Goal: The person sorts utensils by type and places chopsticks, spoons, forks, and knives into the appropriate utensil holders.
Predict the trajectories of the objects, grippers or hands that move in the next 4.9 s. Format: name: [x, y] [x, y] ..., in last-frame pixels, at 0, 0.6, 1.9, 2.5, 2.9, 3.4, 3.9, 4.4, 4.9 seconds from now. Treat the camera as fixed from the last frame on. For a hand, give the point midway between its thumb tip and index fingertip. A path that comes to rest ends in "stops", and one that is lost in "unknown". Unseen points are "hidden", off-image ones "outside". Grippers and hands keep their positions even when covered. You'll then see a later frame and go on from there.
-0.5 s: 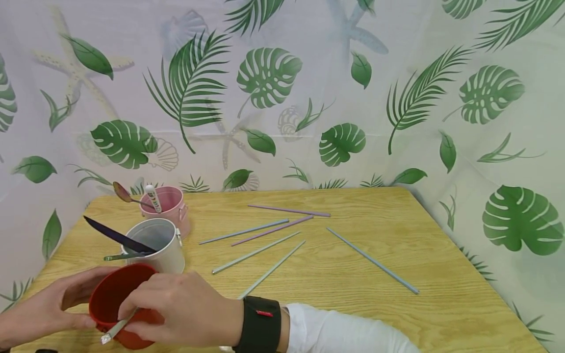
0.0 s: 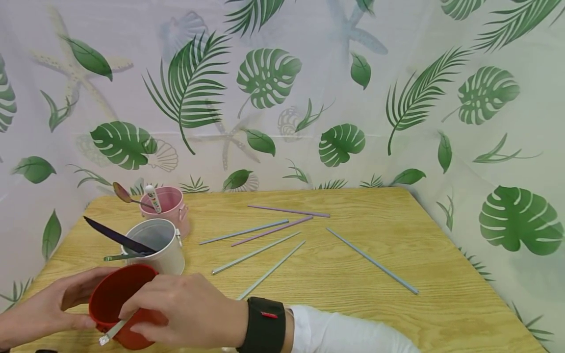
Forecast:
right hand: [150, 312] [168, 301] [290, 205] [332, 188] [352, 184] [364, 188] [367, 194] [368, 202] [364, 221]

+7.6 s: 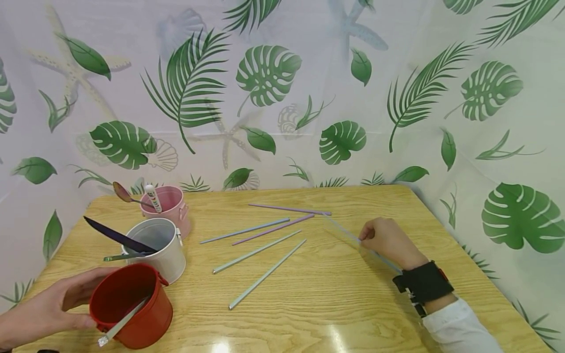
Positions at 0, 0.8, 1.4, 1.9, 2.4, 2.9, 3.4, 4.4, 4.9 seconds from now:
blue chopstick: [368, 249] [354, 229] [327, 219] [309, 214] [275, 211] [247, 219] [210, 229] [154, 268] [130, 303]
right hand: [362, 238] [351, 220] [332, 216] [315, 213] [287, 213] [259, 220] [228, 228] [179, 260] [156, 294]

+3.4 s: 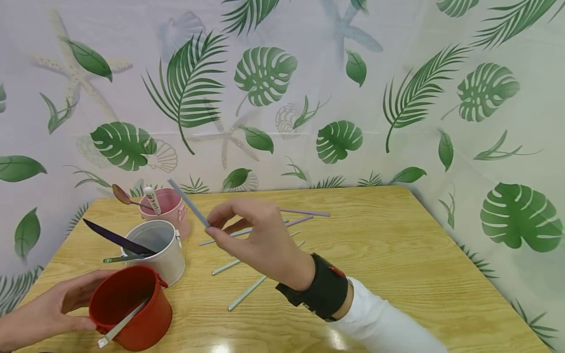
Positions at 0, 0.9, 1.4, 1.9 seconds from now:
blue chopstick: [207, 226] [153, 264] [130, 298] [123, 312]
right hand: [226, 225] [177, 256] [155, 289] [156, 301]

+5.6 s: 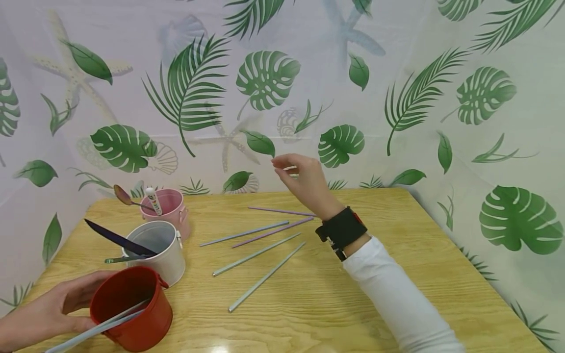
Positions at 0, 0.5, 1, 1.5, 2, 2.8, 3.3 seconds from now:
right hand: [283, 167] [292, 169] [294, 183] [295, 202] [298, 208] [299, 207] [300, 200]

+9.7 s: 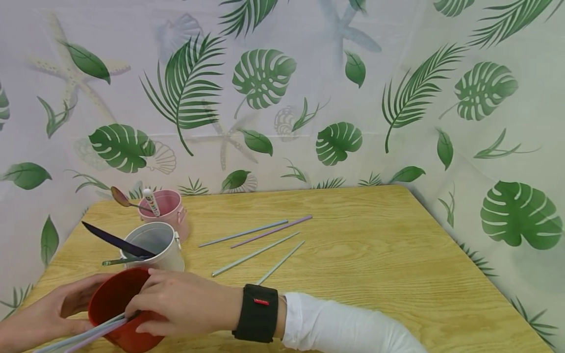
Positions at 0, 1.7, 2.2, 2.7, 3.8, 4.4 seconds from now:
right hand: [156, 310] [220, 217] [238, 202] [246, 200] [260, 223] [261, 225]

